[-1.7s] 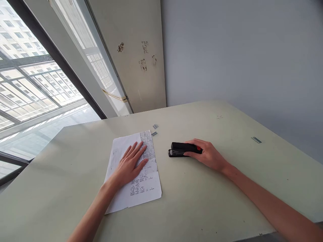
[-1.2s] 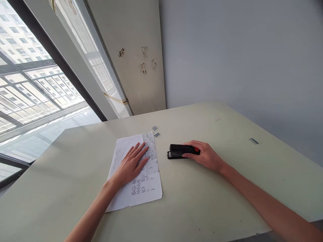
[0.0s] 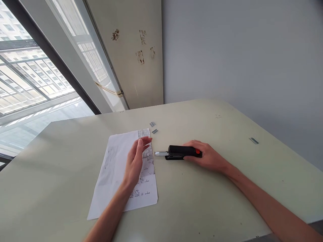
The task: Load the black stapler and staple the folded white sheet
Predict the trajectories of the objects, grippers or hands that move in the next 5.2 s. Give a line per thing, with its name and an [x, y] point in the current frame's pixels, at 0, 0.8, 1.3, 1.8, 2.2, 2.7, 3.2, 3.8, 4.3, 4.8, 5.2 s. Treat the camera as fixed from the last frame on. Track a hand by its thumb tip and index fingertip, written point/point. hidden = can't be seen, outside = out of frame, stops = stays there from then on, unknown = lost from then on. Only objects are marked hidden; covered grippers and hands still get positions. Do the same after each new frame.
black stapler: [184, 153] [167, 162] [177, 150] [178, 154] [180, 154] [179, 134] [172, 128] [170, 129] [137, 128] [126, 133] [128, 129]
strip of silver staples: hidden [140, 163] hidden hidden hidden hidden hidden hidden hidden hidden [125, 173]
left hand: [142, 140]/[151, 139] [139, 151]/[143, 147] [145, 154]/[147, 141] [159, 163]/[163, 146] [161, 165]/[163, 148] [136, 168]/[136, 157] [136, 174]/[138, 162] [136, 174]/[138, 163] [134, 176]/[137, 164] [114, 163]/[130, 161] [117, 157]/[136, 155]
right hand: [184, 158]/[181, 152] [178, 164]/[160, 165] [178, 158]/[177, 147] [176, 160]/[175, 150] [175, 158]/[175, 149] [176, 138]/[179, 132] [170, 132]/[173, 127] [170, 133]/[173, 130] [140, 130]/[140, 125] [128, 136]/[126, 129] [126, 182]/[120, 168]

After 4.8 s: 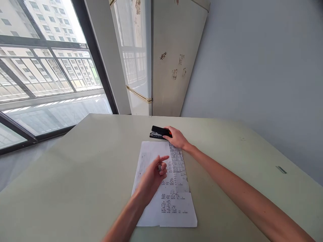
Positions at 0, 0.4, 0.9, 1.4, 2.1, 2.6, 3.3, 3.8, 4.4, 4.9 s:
black stapler: [161, 133] [163, 130] [163, 130] [163, 130] [163, 130] [162, 129] [217, 165] [219, 168] stops
strip of silver staples: hidden [172, 166] [242, 159] [266, 159] [272, 161] stops
strip of silver staples: [185, 138] [185, 138] [185, 138] [185, 138] [185, 138] [185, 138] [185, 138] [185, 138] [185, 138] [191, 140]
left hand: [160, 156]/[170, 158] [164, 151]/[178, 154] [181, 147]/[180, 148] [163, 149]/[159, 146] [161, 152]/[161, 150] [161, 153]/[161, 151] [167, 161]/[163, 146] [165, 159]/[160, 144] [184, 145]/[182, 140] [192, 140]/[190, 141]
right hand: [164, 136]/[162, 130] [173, 174]/[169, 161] [241, 164]/[237, 158] [267, 162]/[262, 158] [194, 138]/[191, 136] [162, 132]/[163, 130] [216, 168]/[212, 161] [219, 173]/[214, 165] [222, 163]/[214, 163] [226, 156]/[216, 163]

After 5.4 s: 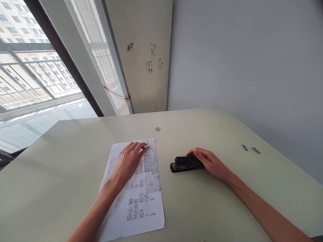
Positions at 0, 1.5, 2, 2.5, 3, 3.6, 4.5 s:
strip of silver staples: [146, 147] [151, 134] [151, 134] [154, 135] [163, 145] [167, 159] [170, 162]
left hand: [148, 148]/[148, 146] [177, 168]/[176, 164] [169, 169]/[166, 167] [152, 134]/[150, 134] [160, 147]/[158, 150] [165, 163]/[164, 162] [167, 166]/[166, 165]
right hand: [194, 150]/[188, 159] [197, 146]/[190, 146] [190, 167]/[187, 161] stops

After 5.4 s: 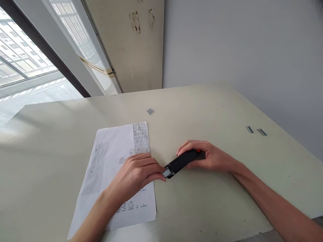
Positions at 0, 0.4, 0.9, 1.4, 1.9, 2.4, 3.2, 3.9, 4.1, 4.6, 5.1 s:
black stapler: [184, 161] [182, 166] [183, 165] [186, 167] [186, 174] [187, 173] [184, 176] [171, 182] [170, 182] [167, 182] [165, 183]
folded white sheet with writing: [118, 173] [118, 173] [118, 173] [122, 199] [128, 199] [132, 201] [134, 206] [133, 209] [132, 210] stops
left hand: [165, 175]/[164, 173] [169, 170]/[161, 170] [142, 196]/[141, 167] outside/[137, 224] outside/[151, 230] outside/[162, 234] [157, 223]/[165, 192] [161, 229]/[169, 194] [161, 227]/[169, 194] unknown
right hand: [186, 166]/[180, 158] [182, 171]/[177, 162] [184, 171]/[179, 160] [186, 174]/[181, 162] [186, 184]/[181, 170] [184, 182]/[181, 168] [180, 154]/[174, 154] [148, 154]/[148, 154] [146, 155]/[147, 153] [145, 158]/[146, 154] [147, 159]/[147, 151]

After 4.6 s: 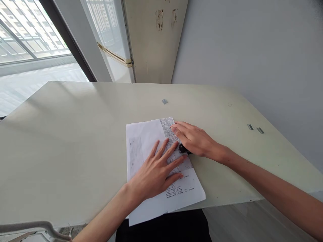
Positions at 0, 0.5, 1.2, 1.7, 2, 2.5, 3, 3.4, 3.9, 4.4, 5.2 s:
black stapler: [187, 149] [184, 150] [192, 146] [195, 145] [197, 144] [195, 143] [196, 140] [196, 140] [195, 141] [196, 139] [198, 139]
folded white sheet with writing: [158, 166] [158, 166] [156, 164] [135, 145] stops
right hand: [173, 128]/[168, 130] [173, 131]/[168, 128] [188, 128]/[178, 130] [203, 130]/[197, 142] [198, 147]/[195, 143] [195, 148]/[195, 142] [195, 146]/[194, 141] [194, 146]/[194, 141] [195, 146]/[194, 141] [195, 144]/[194, 139] [204, 130]/[196, 133]

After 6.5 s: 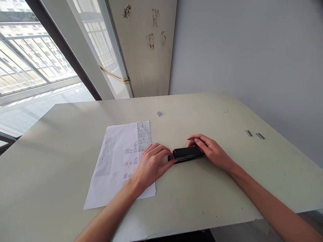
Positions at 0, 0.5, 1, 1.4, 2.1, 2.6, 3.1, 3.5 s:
black stapler: [187, 155] [188, 155] [188, 155] [191, 152] [187, 165] [191, 162] [196, 146] [200, 138]
strip of silver staples: hidden [167, 159] [164, 160] [163, 154] [152, 155] [149, 156] hidden hidden
left hand: [175, 160]/[173, 158] [174, 161]/[172, 158] [167, 162]/[167, 158] [157, 159]/[155, 147] [151, 149]/[158, 142] [152, 151]/[154, 148] [147, 150]/[153, 147] [151, 144]/[154, 143]
right hand: [195, 139]/[188, 141] [196, 140]/[189, 142] [188, 160]/[186, 153] [190, 156]/[189, 150] [191, 166]/[179, 172] [193, 166]/[183, 172] [195, 150]/[195, 145] [196, 142]/[199, 137]

